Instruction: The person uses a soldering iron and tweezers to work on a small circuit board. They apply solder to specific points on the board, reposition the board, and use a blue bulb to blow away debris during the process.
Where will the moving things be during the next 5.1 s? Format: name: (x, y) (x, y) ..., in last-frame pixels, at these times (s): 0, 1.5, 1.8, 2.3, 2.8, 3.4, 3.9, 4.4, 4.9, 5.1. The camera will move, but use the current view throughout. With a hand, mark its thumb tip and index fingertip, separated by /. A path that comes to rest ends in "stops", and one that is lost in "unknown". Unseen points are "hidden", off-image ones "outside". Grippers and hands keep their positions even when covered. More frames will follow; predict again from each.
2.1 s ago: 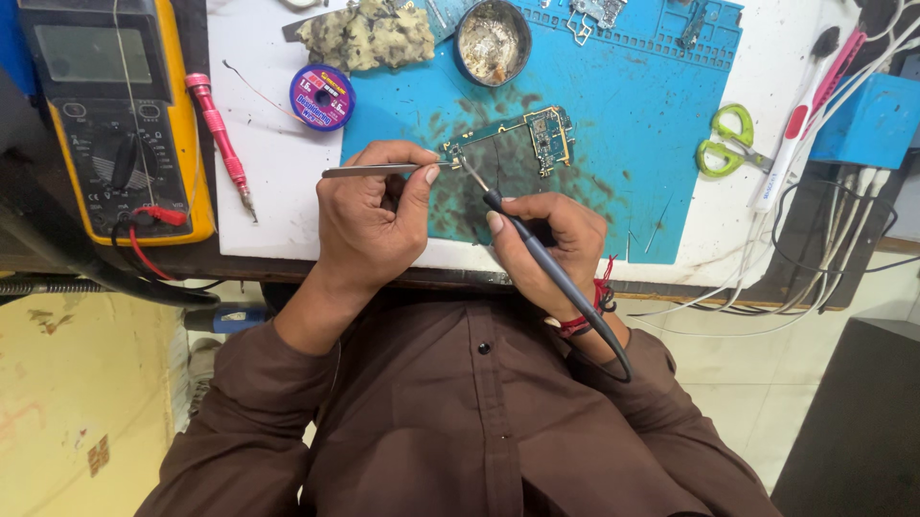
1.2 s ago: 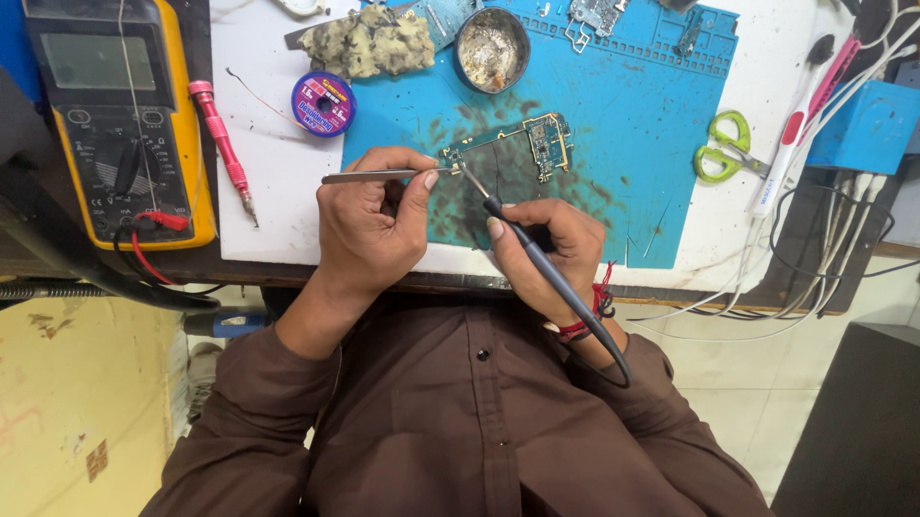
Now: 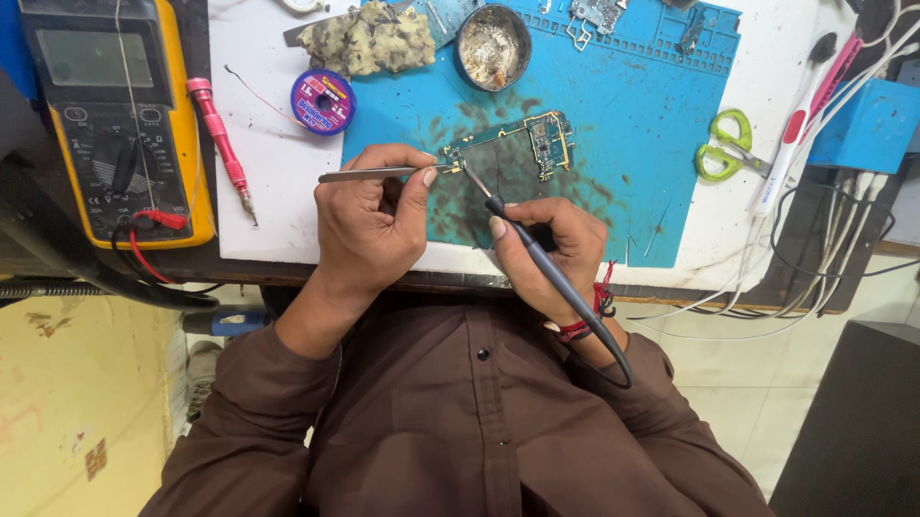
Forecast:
right hand: (498, 222)/(512, 213) (502, 216)/(516, 209) (497, 219)/(509, 210) (498, 219)/(511, 209) (497, 220)/(508, 210) (496, 220)/(510, 210) (497, 220)/(510, 212) (502, 215)/(516, 205) (502, 204)/(519, 193) (501, 203)/(518, 192)

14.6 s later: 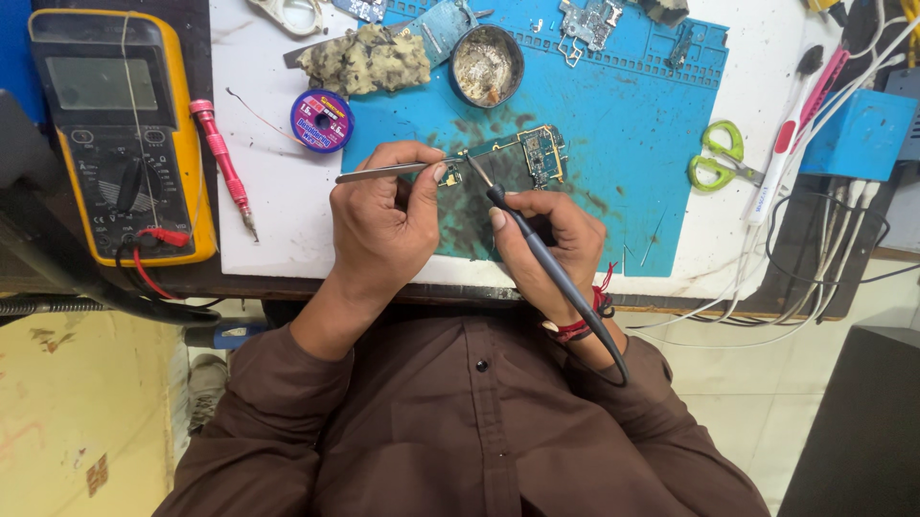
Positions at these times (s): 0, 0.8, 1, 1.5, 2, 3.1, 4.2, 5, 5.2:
soldering iron with dark blue-grey handle: (533, 241) (533, 239) (533, 240) (533, 240) (533, 240) (534, 241) (535, 239) (562, 239) (562, 234)
metal tweezers: (397, 169) (398, 169) (398, 170) (398, 169) (398, 170) (398, 170) (397, 170) (384, 166) (377, 165)
left hand: (438, 163)/(434, 155) (438, 162)/(435, 154) (439, 162)/(436, 154) (439, 163)/(436, 155) (439, 163)/(436, 155) (438, 162)/(434, 154) (438, 162)/(434, 154) (430, 159)/(423, 149) (424, 156)/(416, 147)
right hand: (498, 212)/(512, 199) (499, 211)/(513, 198) (499, 212)/(513, 199) (499, 211)/(513, 198) (498, 210)/(512, 197) (498, 211)/(512, 198) (498, 210)/(512, 197) (524, 210)/(535, 181) (518, 213)/(556, 170)

